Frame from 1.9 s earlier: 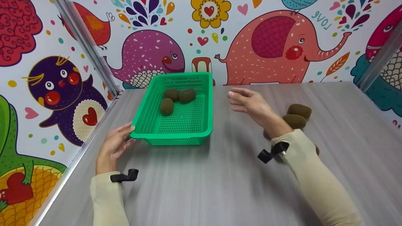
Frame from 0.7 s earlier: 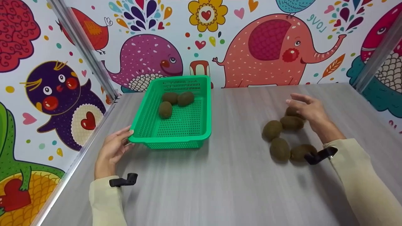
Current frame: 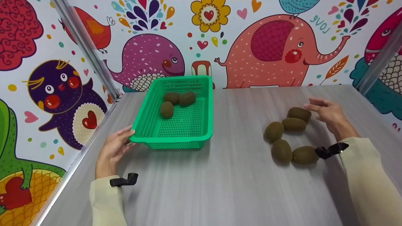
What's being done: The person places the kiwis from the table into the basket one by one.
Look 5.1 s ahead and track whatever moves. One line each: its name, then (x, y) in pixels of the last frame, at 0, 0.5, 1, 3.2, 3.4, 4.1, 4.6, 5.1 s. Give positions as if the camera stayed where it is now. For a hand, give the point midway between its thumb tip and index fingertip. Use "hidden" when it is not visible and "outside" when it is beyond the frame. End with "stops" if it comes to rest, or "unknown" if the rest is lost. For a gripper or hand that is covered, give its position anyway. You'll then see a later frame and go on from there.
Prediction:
brown kiwi: (299, 114) (299, 114) (298, 114) (305, 108) (301, 103) (284, 96) (265, 95) (245, 95)
right hand: (307, 104) (306, 111) (306, 112) (309, 107) (306, 103) (285, 92) (268, 93) (243, 95)

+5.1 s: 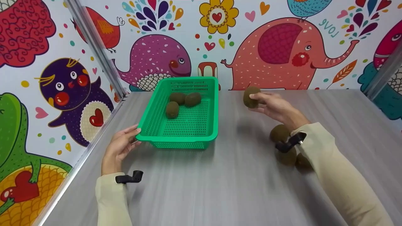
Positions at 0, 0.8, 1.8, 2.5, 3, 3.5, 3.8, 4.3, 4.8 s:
brown kiwi: (252, 97) (221, 94) (194, 110) (191, 119) (177, 127) stops
right hand: (249, 97) (220, 92) (193, 110) (193, 115) (189, 120) (195, 110) (208, 104) (235, 105) (263, 109)

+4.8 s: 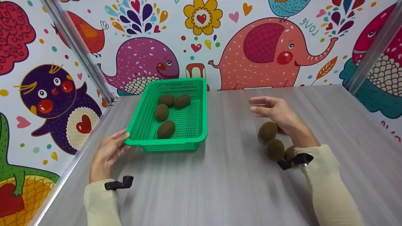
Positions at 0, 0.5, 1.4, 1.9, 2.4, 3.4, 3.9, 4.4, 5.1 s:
brown kiwi: (283, 127) (283, 127) (283, 127) (283, 127) (287, 125) (287, 116) (286, 109) (280, 104) (262, 91)
right hand: (250, 108) (270, 107) (290, 109) (290, 118) (287, 122) (292, 115) (291, 107) (283, 100) (264, 85)

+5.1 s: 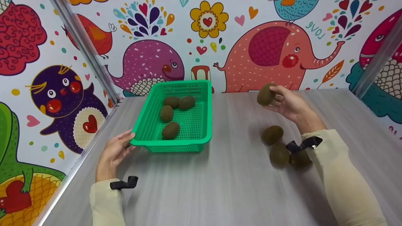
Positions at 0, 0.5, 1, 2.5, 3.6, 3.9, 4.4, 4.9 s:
brown kiwi: (267, 94) (244, 91) (219, 96) (186, 121) (187, 132) stops
right hand: (269, 88) (244, 86) (218, 92) (185, 117) (186, 120) (189, 116) (201, 110) (222, 107)

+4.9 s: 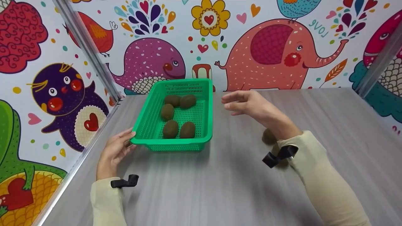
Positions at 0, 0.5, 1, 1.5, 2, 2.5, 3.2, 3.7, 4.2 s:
right hand: (223, 106) (243, 108) (255, 110) (265, 112) (273, 115) (276, 120) (274, 129) (273, 131) (268, 129)

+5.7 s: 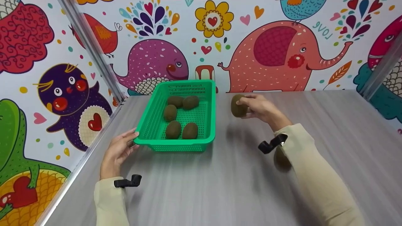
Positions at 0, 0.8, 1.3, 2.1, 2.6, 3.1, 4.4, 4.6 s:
brown kiwi: (239, 105) (212, 104) (195, 107) (182, 115) stops
right hand: (238, 104) (210, 101) (200, 102) (196, 110) (192, 109) (210, 101) (267, 112) (275, 115)

